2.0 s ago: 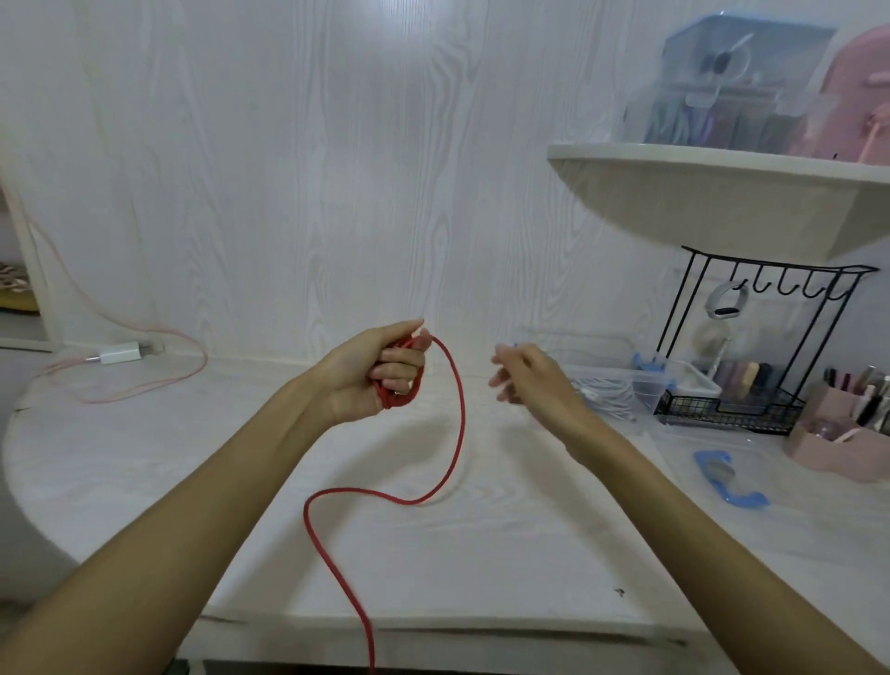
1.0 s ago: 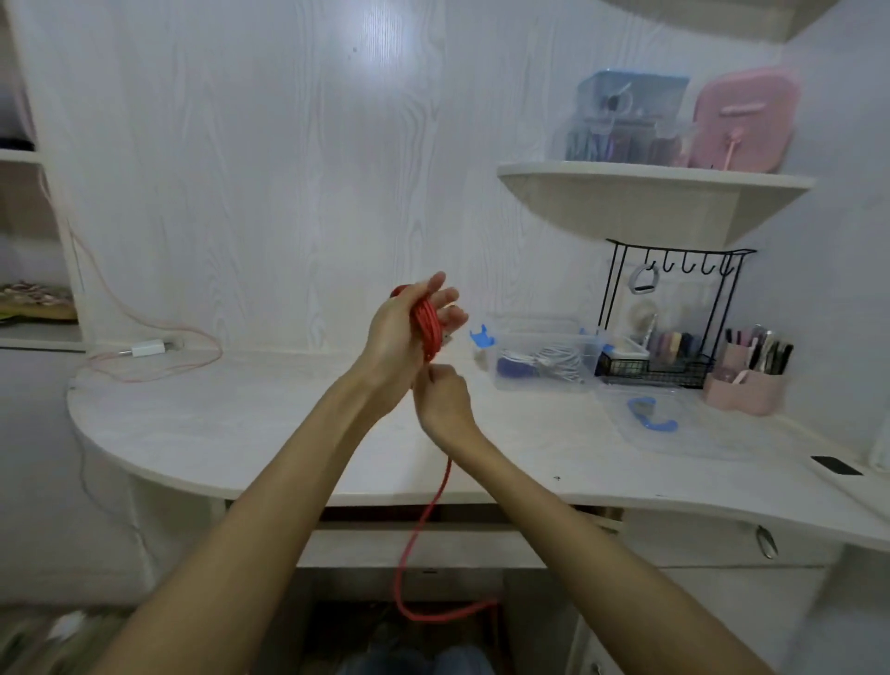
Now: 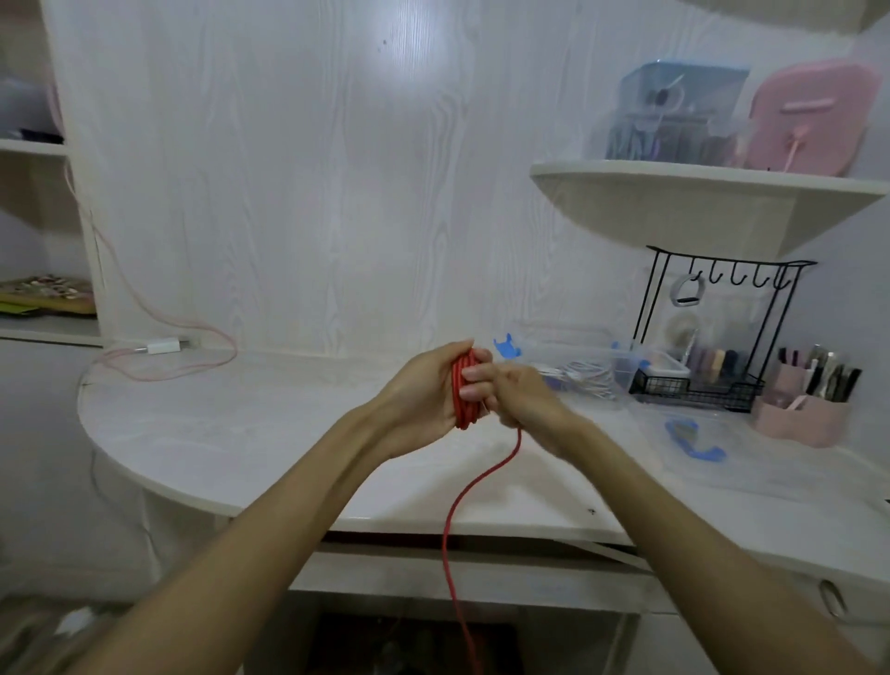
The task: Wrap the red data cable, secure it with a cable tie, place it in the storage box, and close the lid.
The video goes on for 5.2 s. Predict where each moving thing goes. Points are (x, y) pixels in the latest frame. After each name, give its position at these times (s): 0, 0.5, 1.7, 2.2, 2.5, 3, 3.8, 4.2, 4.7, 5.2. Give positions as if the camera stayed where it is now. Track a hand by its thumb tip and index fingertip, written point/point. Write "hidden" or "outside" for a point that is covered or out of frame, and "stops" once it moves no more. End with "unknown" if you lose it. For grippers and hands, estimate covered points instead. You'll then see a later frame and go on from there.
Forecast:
red data cable: (464, 388) (427, 373) (435, 346) (504, 378) (456, 334) (460, 409) (431, 365) (465, 437) (465, 377) (458, 385)
left hand: (478, 343)/(481, 356) (454, 367)/(469, 369) (467, 337)/(481, 386) (527, 321)/(505, 360) (451, 287)/(452, 304) (477, 362)/(469, 424) (424, 320)/(436, 339) (494, 386)/(473, 436) (465, 334)/(437, 375) (457, 335)/(432, 385)
right hand: (468, 372)/(462, 396) (466, 404)/(482, 440) (464, 403)/(452, 426) (501, 319)/(528, 356) (471, 365)/(472, 401) (471, 393)/(508, 414) (451, 425)/(438, 427) (461, 392)/(499, 411) (497, 356)/(494, 395) (478, 359)/(450, 387)

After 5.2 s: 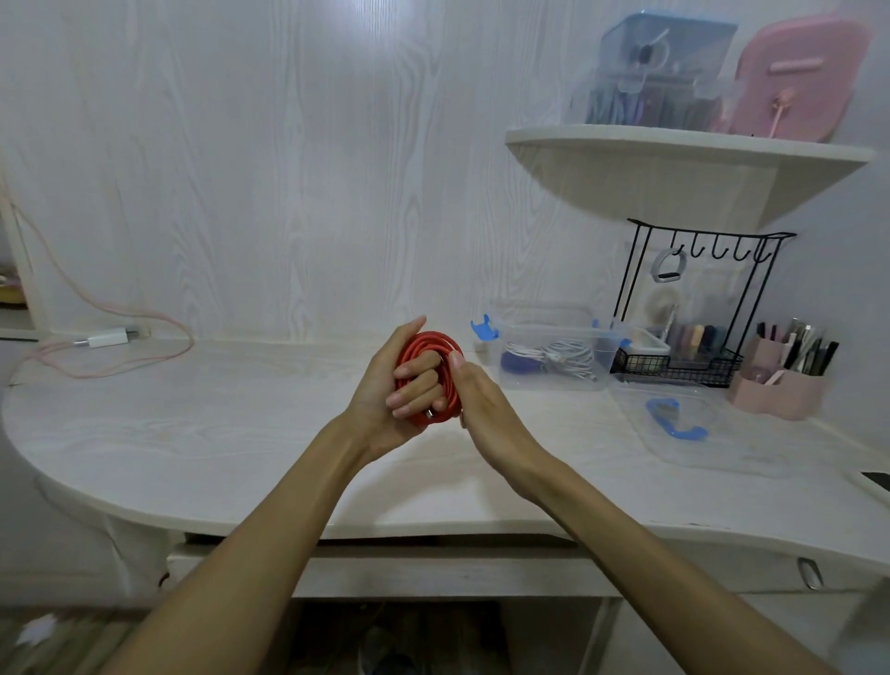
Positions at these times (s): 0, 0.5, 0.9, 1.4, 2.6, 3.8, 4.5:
red data cable: (430, 377) (455, 354) (505, 384) (544, 417) (543, 383) (453, 392) (455, 392)
gray cable tie: (666, 412) (666, 412) (666, 412) hidden (667, 406) (457, 380) (460, 376)
left hand: (428, 321)/(400, 380) (421, 308)/(450, 352) (513, 341)/(493, 366) (551, 369)/(556, 403) (545, 359)/(530, 381) (447, 365)/(459, 391) (460, 368)/(457, 395)
right hand: (452, 348)/(422, 379) (473, 332)/(457, 356) (508, 373)/(499, 392) (541, 401)/(557, 421) (656, 390)/(681, 406) (467, 367)/(460, 362) (463, 372)/(460, 359)

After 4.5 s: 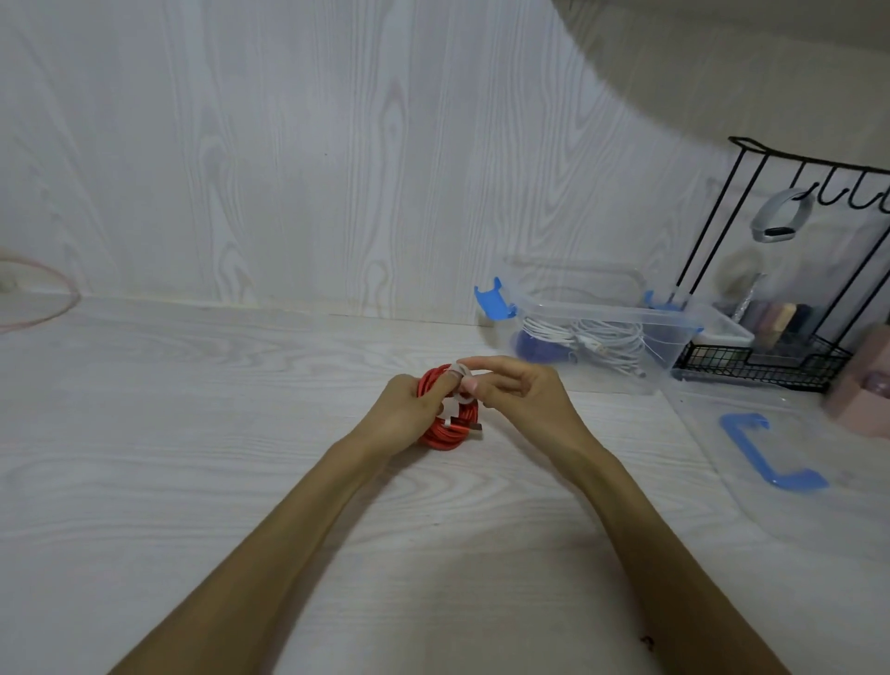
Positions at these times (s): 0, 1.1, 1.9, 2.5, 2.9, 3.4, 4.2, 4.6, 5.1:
red data cable: (446, 409) (426, 386) (439, 390) (491, 439) (480, 423) (484, 451) (511, 463) (511, 467) (505, 473)
gray cable tie: (456, 381) (429, 369) (455, 361) (499, 357) (495, 369) (506, 394) (508, 421) (529, 421) (529, 379)
left hand: (457, 367)/(450, 416) (428, 344)/(425, 385) (446, 336)/(469, 364) (500, 368)/(461, 412) (485, 352)/(454, 413) (504, 384)/(471, 440) (524, 430)/(487, 455) (539, 427)/(507, 462) (534, 429)/(484, 458)
right hand: (461, 379)/(456, 359) (461, 398)/(466, 390) (444, 354)/(450, 381) (503, 338)/(522, 334) (498, 386)/(498, 392) (505, 384)/(524, 416) (530, 422)/(550, 434) (541, 417)/(534, 439) (526, 368)/(508, 353)

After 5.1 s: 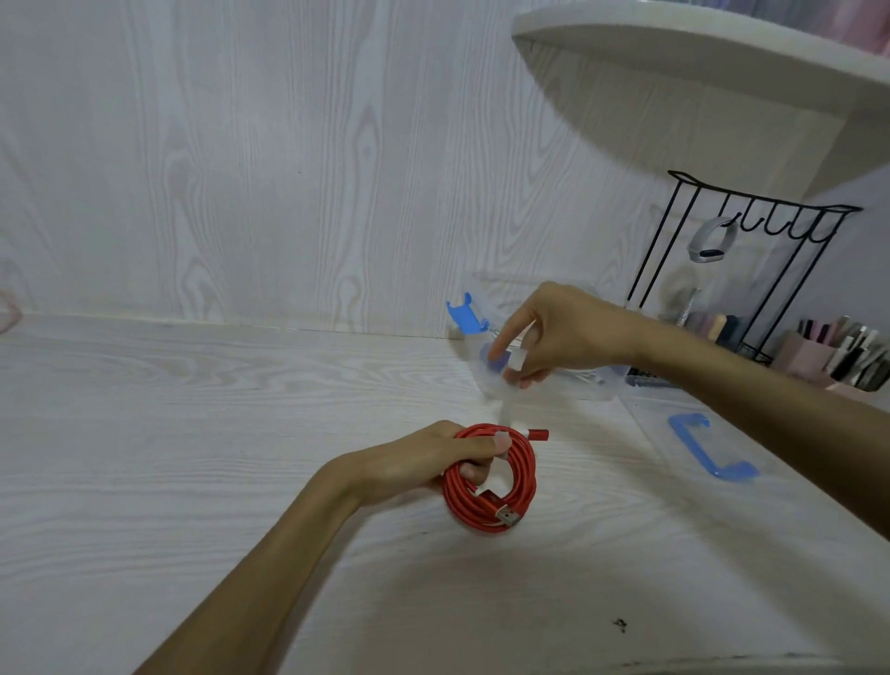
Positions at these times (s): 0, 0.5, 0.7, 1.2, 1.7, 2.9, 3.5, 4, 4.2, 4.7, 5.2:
red data cable: (489, 479) (487, 446) (490, 447) (482, 429) (490, 432) (478, 436) (475, 435) (465, 441) (463, 447) (475, 436) (499, 428)
gray cable tie: (509, 390) (489, 403) (490, 405) (484, 426) (486, 427) (489, 407) (484, 393) (473, 412) (467, 418) (469, 401) (501, 388)
left hand: (514, 436)/(470, 466) (490, 404)/(477, 429) (485, 413)/(475, 430) (493, 392)/(475, 430) (488, 399)/(506, 414) (480, 422)/(449, 424) (474, 421)/(446, 427) (468, 409)/(448, 437) (460, 413)/(448, 440) (455, 404)/(474, 402) (500, 391)/(494, 406)
right hand: (504, 379)/(486, 365) (505, 416)/(494, 377) (505, 424)/(495, 403) (523, 348)/(516, 336) (479, 427)/(471, 420) (499, 396)/(469, 371) (478, 360)/(471, 379) (497, 446)/(476, 397) (495, 428)/(460, 390) (464, 402)/(457, 394) (502, 380)/(468, 370)

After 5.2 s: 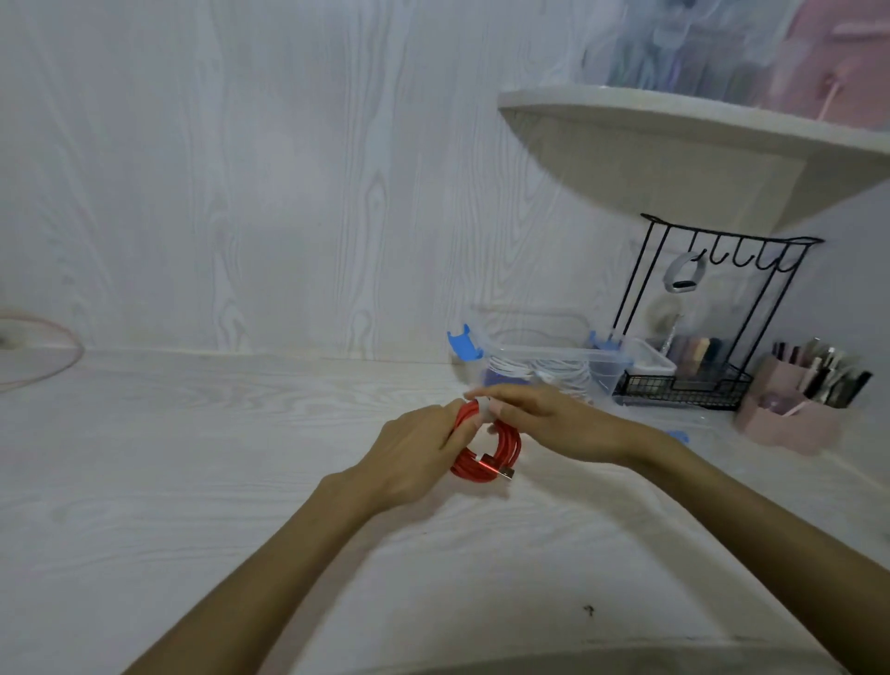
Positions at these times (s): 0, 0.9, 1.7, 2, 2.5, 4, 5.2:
red data cable: (484, 443) (533, 326) (520, 352) stops
gray cable tie: (485, 409) (544, 315) (535, 349) hidden hidden hidden hidden
clear box lid with blue handle: (691, 454) (691, 454) (691, 454) (691, 454) (692, 486) (541, 339) (529, 332)
left hand: (484, 412)/(483, 425) (518, 319)/(504, 323) (530, 325)/(515, 324) (599, 355)/(599, 370) (643, 442)/(609, 446) (483, 312)/(456, 311) (470, 324)/(460, 330)
right hand: (486, 402)/(460, 394) (544, 315)/(554, 326) (546, 334)/(543, 334) (665, 368)/(663, 394) (653, 557)/(641, 480) (603, 320)/(607, 338) (608, 333)/(604, 337)

